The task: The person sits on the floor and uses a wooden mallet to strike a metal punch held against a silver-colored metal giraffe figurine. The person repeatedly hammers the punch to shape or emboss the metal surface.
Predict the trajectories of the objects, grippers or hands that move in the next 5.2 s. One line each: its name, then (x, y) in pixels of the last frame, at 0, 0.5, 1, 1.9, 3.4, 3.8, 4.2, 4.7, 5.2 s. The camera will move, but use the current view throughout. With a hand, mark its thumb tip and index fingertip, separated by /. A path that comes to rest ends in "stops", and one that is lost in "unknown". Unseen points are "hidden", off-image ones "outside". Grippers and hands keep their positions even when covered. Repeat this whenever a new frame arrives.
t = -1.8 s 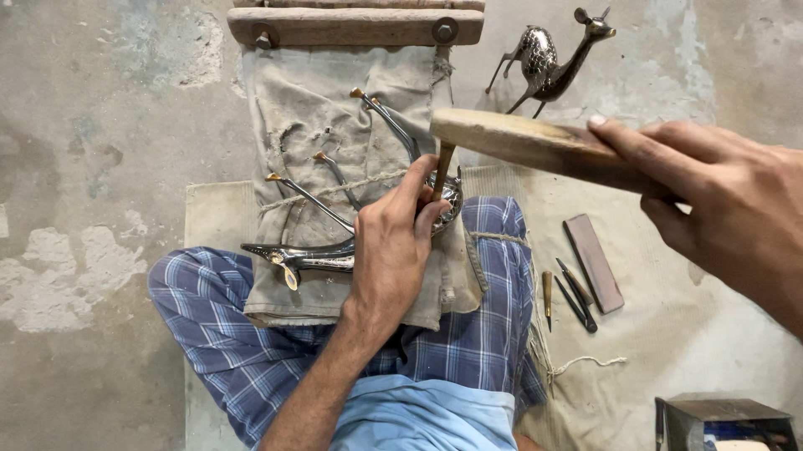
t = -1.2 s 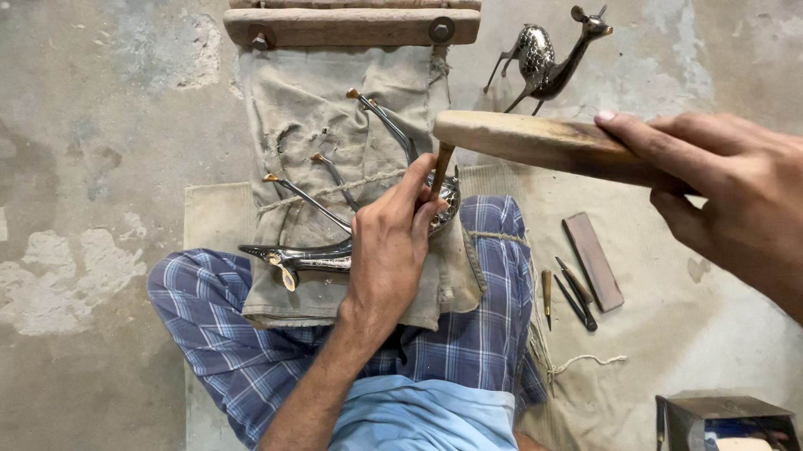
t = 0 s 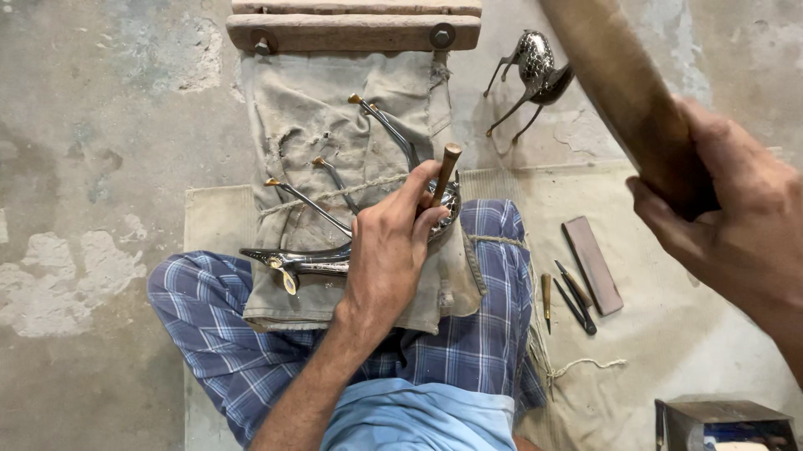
wooden mallet stick: (624, 88) (602, 128) (589, 155) (609, 122) (597, 117) (573, 149) (607, 84) (602, 112) (591, 123)
right hand: (641, 181)/(668, 103) (652, 191)/(649, 105) (646, 204)/(625, 131) (646, 200)/(644, 114) (666, 185)/(641, 88) (652, 192)/(598, 124) (641, 165)/(649, 74) (646, 184)/(645, 95) (642, 195)/(637, 106)

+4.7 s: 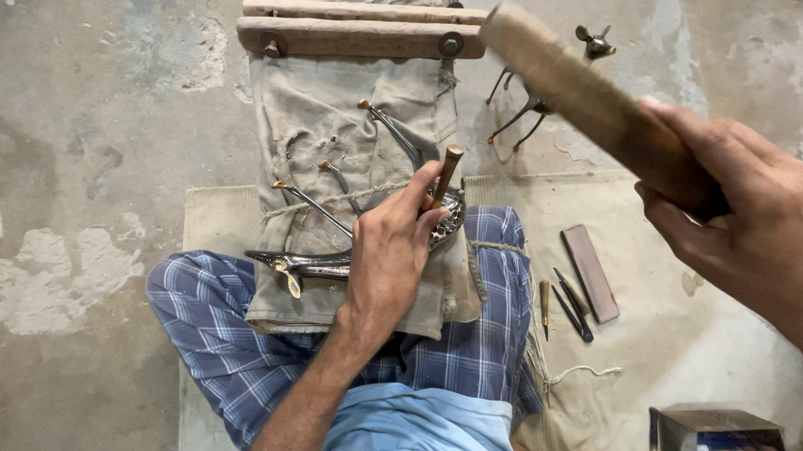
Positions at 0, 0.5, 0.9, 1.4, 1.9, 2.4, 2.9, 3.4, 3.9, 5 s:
wooden mallet stick: (609, 119) (596, 130) (580, 172) (582, 178) (581, 204) (481, 195) (473, 257) (559, 271) (559, 203) (555, 175)
metal punch: (444, 180) (444, 181) (444, 185) (446, 186) (284, 204) (206, 217) (192, 115) (354, 220) (401, 218) (403, 220)
patterned metal giraffe figurine: (398, 249) (398, 249) (398, 249) (398, 249) (398, 249) (386, 252) (336, 270) (349, 270) stops
left hand: (446, 214)/(438, 160) (446, 214)/(438, 163) (442, 214)/(439, 160) (441, 215)/(440, 163) (316, 226)/(273, 187) (248, 229)/(198, 203) (225, 131)/(184, 102) (369, 252)/(351, 201) (401, 252)/(399, 196) (398, 249)/(401, 199)
right hand: (649, 191)/(652, 103) (644, 201)/(642, 113) (648, 214)/(607, 150) (647, 226)/(607, 159) (571, 253)/(575, 187) (479, 246)/(474, 171) (476, 317)/(446, 230) (497, 305)/(509, 286) (538, 284)/(555, 232) (596, 242)/(587, 158)

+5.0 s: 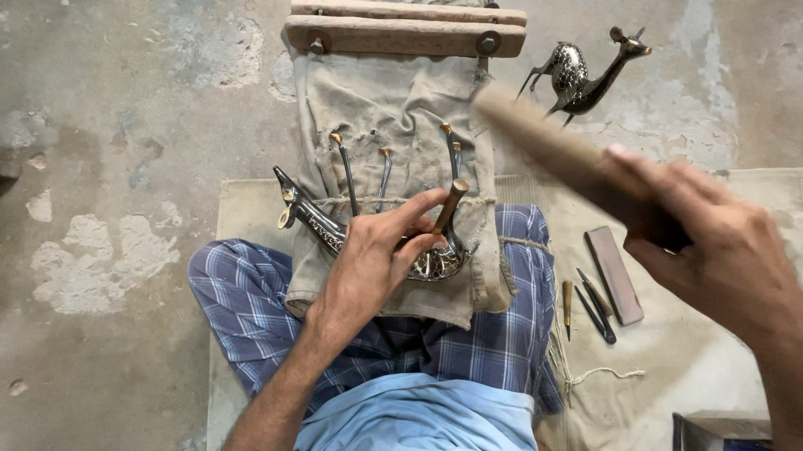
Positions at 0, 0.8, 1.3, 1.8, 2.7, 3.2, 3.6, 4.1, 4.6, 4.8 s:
wooden mallet stick: (590, 173) (592, 193) (591, 195) (589, 191) (590, 177) (595, 160) (581, 189) (584, 208) (594, 214) (592, 181)
right hand: (628, 238)/(623, 157) (628, 228)/(617, 167) (622, 229)/(611, 171) (621, 228)/(610, 172) (613, 224)/(611, 151) (606, 230)/(624, 151) (609, 240)/(607, 168) (616, 240)/(597, 187) (621, 249)/(606, 187) (619, 237)/(637, 164)

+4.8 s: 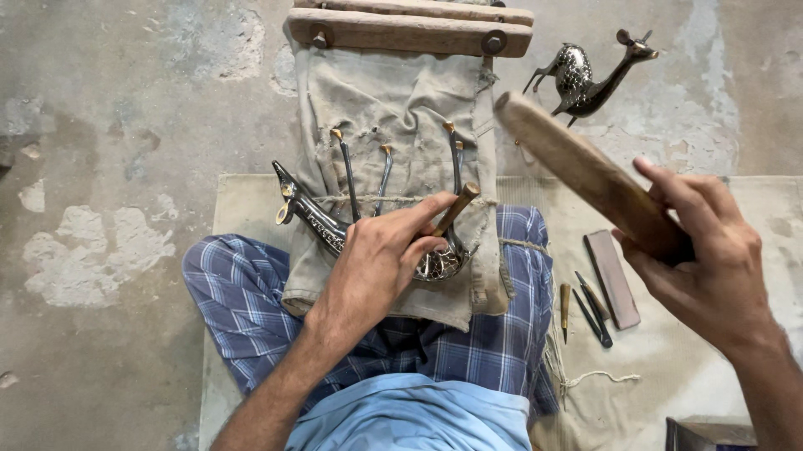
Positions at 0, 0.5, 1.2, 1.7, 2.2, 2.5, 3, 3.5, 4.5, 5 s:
wooden mallet stick: (600, 183) (600, 189) (583, 210) (585, 209) (583, 212) (587, 205) (585, 207) (586, 207) (609, 199) (577, 221)
metal punch: (453, 214) (456, 214) (452, 215) (453, 215) (449, 216) (452, 216) (454, 216) (453, 215) (453, 222) (430, 209)
left hand: (444, 242)/(450, 191) (443, 244)/(453, 195) (442, 243)/(449, 195) (445, 242)/(456, 193) (441, 246)/(453, 196) (443, 246)/(453, 197) (440, 246)/(454, 197) (442, 244)/(453, 201) (437, 253)/(454, 203) (427, 236)/(430, 187)
right hand: (625, 241)/(647, 167) (614, 243)/(635, 173) (615, 242)/(611, 192) (622, 238)/(612, 190) (617, 234)/(606, 191) (616, 231)/(616, 185) (619, 234)/(615, 188) (618, 239)/(615, 187) (607, 249)/(625, 191) (609, 259)/(606, 202)

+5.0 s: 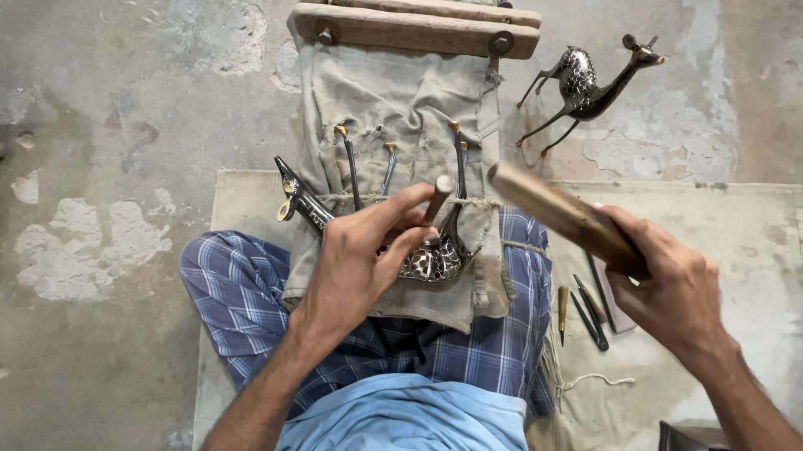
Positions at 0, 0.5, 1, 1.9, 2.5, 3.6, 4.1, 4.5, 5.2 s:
wooden mallet stick: (577, 224) (572, 231) (584, 212) (634, 221) (578, 171) (590, 153) (587, 197) (597, 161) (604, 169)
metal punch: (434, 209) (457, 210) (458, 209) (435, 194) (450, 200) stops
left hand: (431, 236)/(435, 187) (447, 237)/(462, 186) (446, 239)/(456, 191) (429, 227)/(441, 176) (442, 234)/(450, 188) stops
right hand: (608, 262)/(607, 206) (589, 263)/(577, 210) (622, 258)/(611, 194) (594, 286)/(619, 238) (571, 255)/(584, 209) (612, 231)/(609, 162) (606, 242)/(614, 175) (603, 241)/(609, 173) (593, 246)/(608, 173)

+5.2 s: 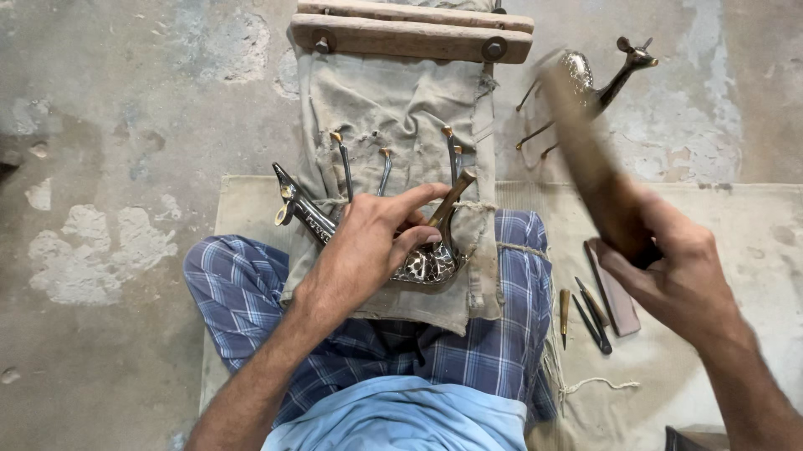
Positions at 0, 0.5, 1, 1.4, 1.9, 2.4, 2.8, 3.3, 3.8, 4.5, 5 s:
wooden mallet stick: (600, 169) (568, 226) (581, 136) (592, 181) (591, 173) (583, 189) (594, 184) (594, 206) (592, 187) (591, 201) (676, 231)
metal punch: (448, 203) (426, 199) (426, 198) (428, 200) (427, 195) (425, 199) (423, 197) (418, 201) (418, 195) (420, 202) (419, 217)
left hand: (434, 237)/(447, 190) (427, 236)/(431, 184) (429, 238)/(427, 187) (430, 239)/(426, 189) (426, 236)/(421, 184) (427, 235)/(421, 187) (424, 234)/(422, 184) (417, 236)/(418, 183) (417, 232)/(416, 185) (413, 235)/(421, 185) (423, 246)/(419, 198)
right hand: (591, 247)/(603, 174) (589, 262)/(567, 198) (619, 211)/(604, 146) (608, 215)/(585, 150) (615, 212)/(606, 146) (607, 221)/(586, 152) (629, 219)/(601, 160) (600, 232)/(568, 178) (616, 213)/(593, 158) (614, 230)/(607, 158) (583, 282)/(606, 251)

